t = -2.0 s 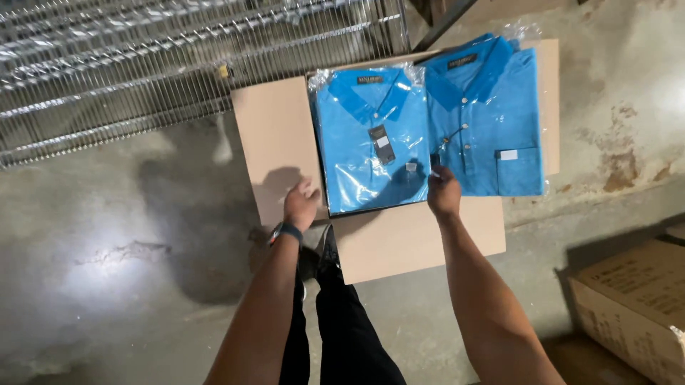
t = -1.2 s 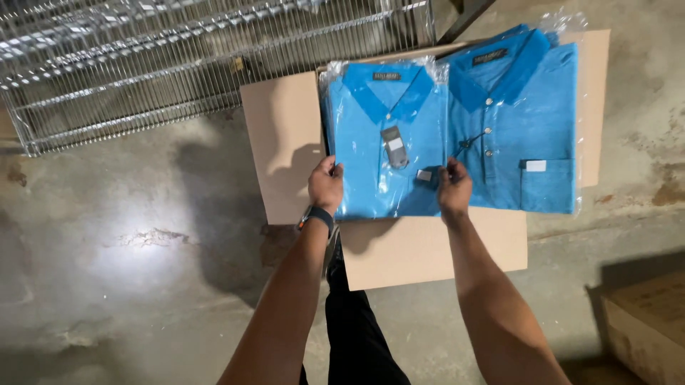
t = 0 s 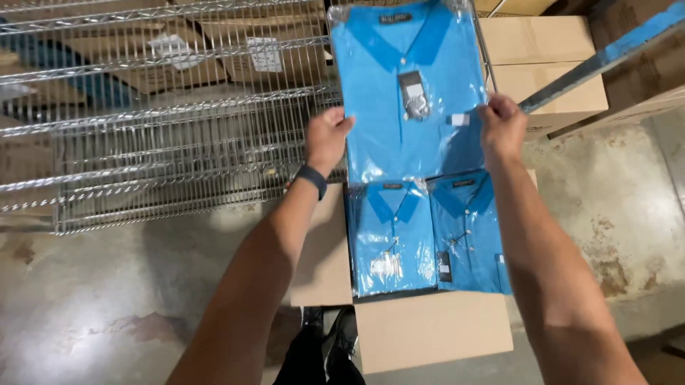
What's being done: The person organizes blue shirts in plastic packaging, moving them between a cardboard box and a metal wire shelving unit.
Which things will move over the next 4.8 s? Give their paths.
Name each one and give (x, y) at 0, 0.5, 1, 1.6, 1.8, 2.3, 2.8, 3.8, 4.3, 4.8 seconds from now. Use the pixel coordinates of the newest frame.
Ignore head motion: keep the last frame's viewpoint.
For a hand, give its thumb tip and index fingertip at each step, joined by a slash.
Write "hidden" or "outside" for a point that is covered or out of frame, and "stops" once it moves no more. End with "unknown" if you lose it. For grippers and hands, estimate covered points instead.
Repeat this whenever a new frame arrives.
bagged blue polo shirt: (411, 91) (403, 79) (409, 99) (409, 99) (409, 99) (409, 99) (409, 99) hidden hidden hidden
bagged blue polo shirt: (393, 238) (393, 238) (393, 238) (393, 238) (393, 238) (394, 235) (400, 281) (410, 86) (403, 127) (403, 127)
left hand: (353, 120)/(348, 111) (354, 94)/(345, 90) (355, 98)/(336, 98) (334, 292)/(329, 295) (355, 276)/(345, 269) (354, 254)/(349, 247) (349, 312)/(342, 290) (354, 103)/(347, 86) (350, 123)/(340, 112) (364, 276)/(354, 267)
right hand: (481, 109)/(481, 99) (470, 81)/(470, 73) (487, 96)/(500, 109) (422, 313)/(426, 311) (427, 274)/(432, 269) (425, 269)/(425, 265) (445, 319)/(449, 302) (469, 97)/(475, 79) unknown

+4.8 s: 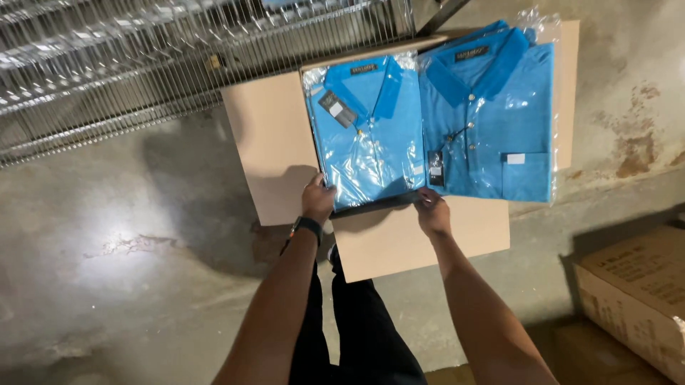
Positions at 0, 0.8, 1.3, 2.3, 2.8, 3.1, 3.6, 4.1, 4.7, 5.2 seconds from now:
bagged blue polo shirt: (367, 132) (359, 136) (259, 262) outside outside stops
bagged blue polo shirt: (488, 118) (488, 118) (488, 118) (488, 118) (488, 118) (488, 118) (454, 121) (448, 132) (342, 207) (257, 61)
left hand: (337, 186)/(326, 175) (324, 179)/(316, 164) (207, 283)/(214, 249) outside (56, 20)/(77, 22) (297, 157)/(300, 154) (376, 187)/(372, 187) (391, 178)/(382, 171) (265, 256)/(261, 236) (157, 171)/(159, 143)
right hand: (414, 199)/(419, 188) (414, 174)/(415, 174) (319, 242)/(316, 231) outside outside (417, 137)/(421, 123) (497, 157)/(520, 143) (508, 164)/(510, 148) (412, 239)/(415, 216) (366, 121)/(369, 100)

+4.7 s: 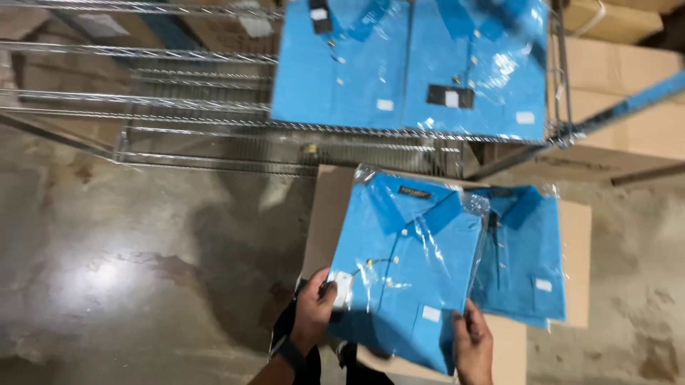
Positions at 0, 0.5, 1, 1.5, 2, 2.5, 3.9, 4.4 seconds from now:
bagged blue polo shirt: (405, 267) (404, 150) (476, 84) (464, 60) stops
bagged blue polo shirt: (405, 233) (405, 233) (405, 233) (405, 233) (405, 233) (423, 229) (326, 146) (343, 57)
left hand: (335, 283)/(334, 268) (320, 185)/(318, 173) (416, 87)/(412, 78) (431, 106)/(430, 99) (394, 267)/(383, 265) (396, 267)/(374, 256) (262, 182)/(260, 168) (286, 89)/(285, 75)
right hand: (457, 312)/(461, 296) (459, 201)/(463, 190) (553, 98)/(553, 76) unknown

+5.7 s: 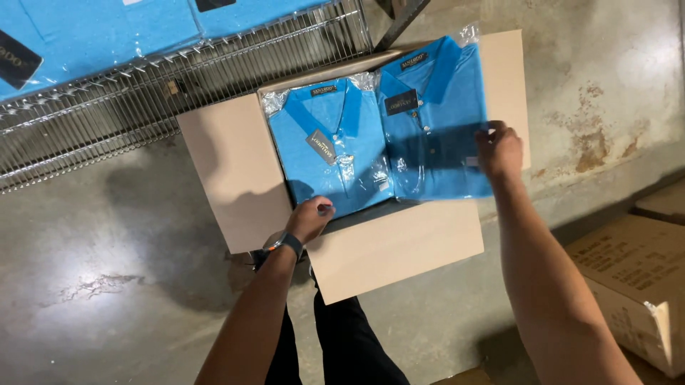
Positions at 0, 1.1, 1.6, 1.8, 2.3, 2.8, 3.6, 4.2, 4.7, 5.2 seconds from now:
bagged blue polo shirt: (436, 123) (336, 38) outside outside outside outside outside hidden hidden hidden
bagged blue polo shirt: hidden (421, 127) (421, 127) (421, 127) (421, 127) (425, 126) (400, 210) outside outside outside
left hand: (333, 210)/(332, 205) (206, 141)/(188, 90) outside outside (239, 122)/(235, 123) (305, 231)/(297, 230) (303, 224)/(301, 201) outside (302, 53)/outside (290, 4)/outside
right hand: (478, 135)/(489, 124) (464, 57)/(462, 24) outside outside (481, 71)/(493, 55) (454, 150)/(464, 141) (491, 230)/(489, 204) outside outside outside

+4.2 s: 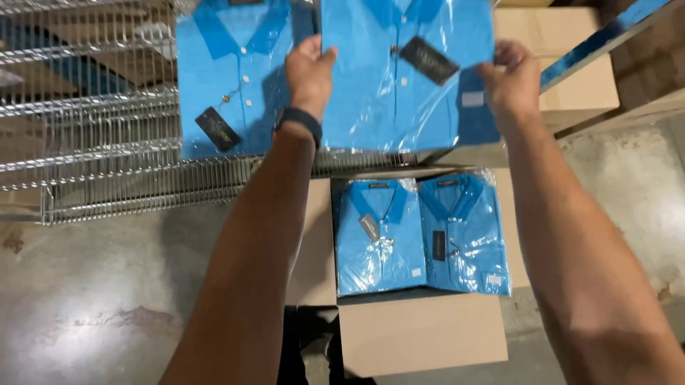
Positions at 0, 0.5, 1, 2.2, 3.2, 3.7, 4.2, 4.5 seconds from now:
bagged blue polo shirt: (408, 64) (406, 81) (414, 108) (395, 78) stops
bagged blue polo shirt: (463, 233) (463, 233) (463, 233) (420, 276) (258, 78) (256, 116) stops
bagged blue polo shirt: hidden hidden hidden hidden (447, 219) (447, 219) (447, 219) (467, 230)
left hand: (335, 48)/(322, 36) (397, 166)/(401, 114) (395, 140)/(397, 93) (354, 285)/(337, 268) (205, 117)/(188, 96) (195, 137)/(191, 124) (300, 333)/(295, 321) (343, 299)/(339, 294)
right hand: (479, 65)/(483, 49) (465, 99)/(480, 79) (495, 91)/(491, 95) (477, 310)/(475, 300) (310, 105)/(319, 89) (300, 136)/(295, 108) (487, 268)/(504, 253) (487, 256)/(498, 249)

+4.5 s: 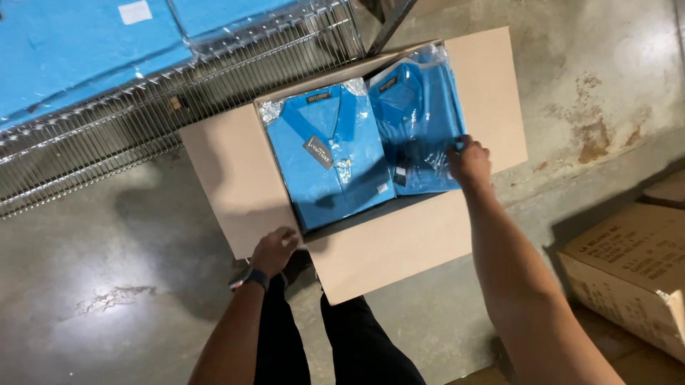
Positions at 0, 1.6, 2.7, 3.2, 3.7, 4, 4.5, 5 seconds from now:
bagged blue polo shirt: (417, 126) (200, 269) outside (71, 41) stops
bagged blue polo shirt: hidden hidden (385, 99) (385, 99) (415, 118) (417, 117) (437, 168) outside
left hand: (298, 237)/(294, 231) (82, 318)/(97, 272) outside (155, 244)/(150, 235) (302, 243)/(304, 238) (308, 228)/(310, 223) (349, 241)/(338, 217) (195, 131)/(166, 90)

